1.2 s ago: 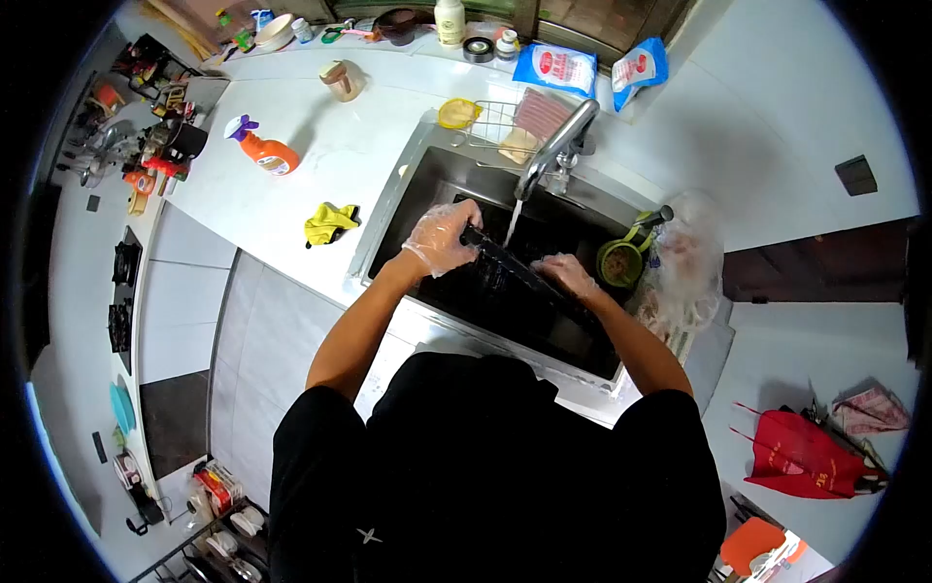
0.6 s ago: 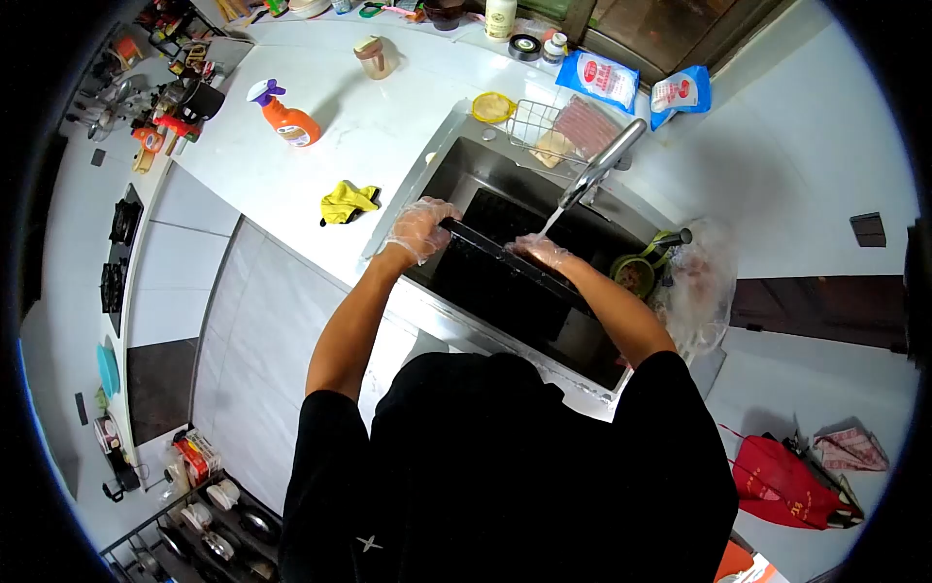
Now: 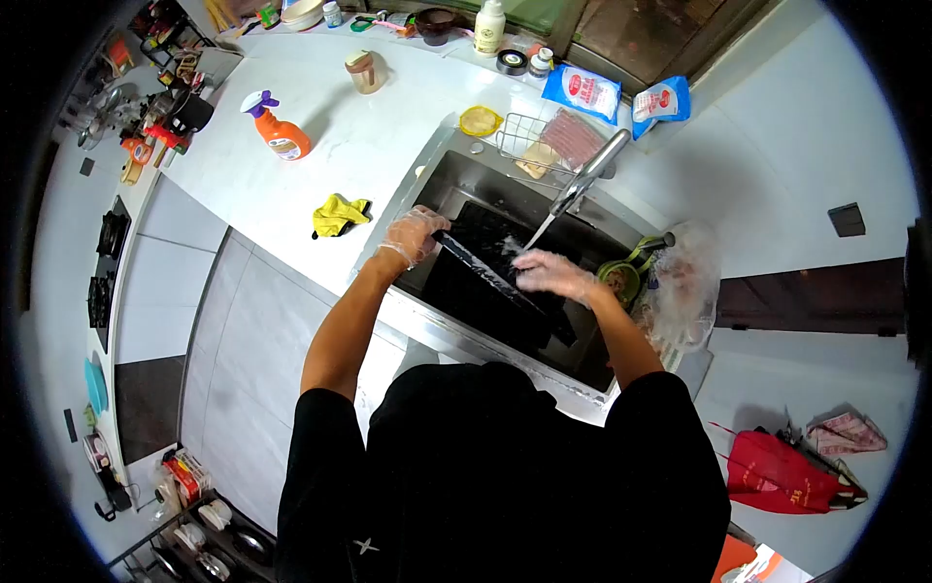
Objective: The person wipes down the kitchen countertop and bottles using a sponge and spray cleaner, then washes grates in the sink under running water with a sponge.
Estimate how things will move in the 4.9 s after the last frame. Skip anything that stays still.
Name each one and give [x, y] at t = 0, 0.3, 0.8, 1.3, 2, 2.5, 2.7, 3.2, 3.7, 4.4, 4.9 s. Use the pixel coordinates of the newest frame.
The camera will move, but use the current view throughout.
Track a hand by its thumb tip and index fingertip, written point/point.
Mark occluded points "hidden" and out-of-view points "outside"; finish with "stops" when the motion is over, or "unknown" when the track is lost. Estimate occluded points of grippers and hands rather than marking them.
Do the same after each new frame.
long black grate: [502, 284] [503, 276] [525, 250] [508, 246] [503, 235] [531, 271] [531, 275] [528, 277] [513, 268] [526, 261] [541, 262]
yellow and black cleaning cloth: [339, 216] [339, 216] [339, 216] [339, 216] [339, 178] [596, 337] [603, 308] [582, 294] [531, 281] [585, 285] [604, 310]
left hand: [429, 240]/[444, 226] [438, 235]/[453, 223] [486, 252]/[476, 221] [483, 232]/[471, 219] [482, 236]/[472, 218] [480, 260]/[470, 238] [481, 267]/[467, 243] [483, 269]/[466, 246] [478, 268]/[468, 243] [482, 262]/[470, 234] [487, 255]/[476, 229]
right hand: [521, 282]/[517, 263] [537, 315]/[541, 281] [560, 275]/[562, 259] [375, 209]/[378, 193] [327, 190]/[338, 168] [586, 324]/[601, 322] [594, 296]/[618, 298] [572, 282]/[593, 288] [527, 280]/[547, 272] [571, 272]/[596, 281] [638, 298]/[620, 283]

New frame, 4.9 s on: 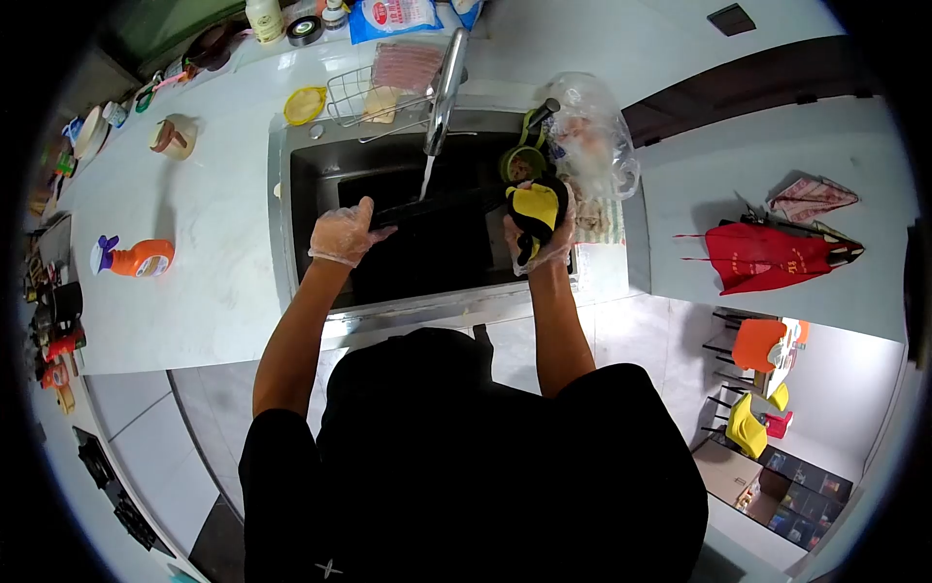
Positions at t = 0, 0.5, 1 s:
long black grate: [444, 203] [411, 210] [418, 215]
yellow and black cleaning cloth: [534, 213] [483, 195] [326, 236]
left hand: [390, 229]/[364, 213] [350, 244]/[344, 224] [343, 249]/[338, 225]
right hand: [563, 187]/[536, 181] [466, 194]/[488, 179] [326, 251]/[338, 221]

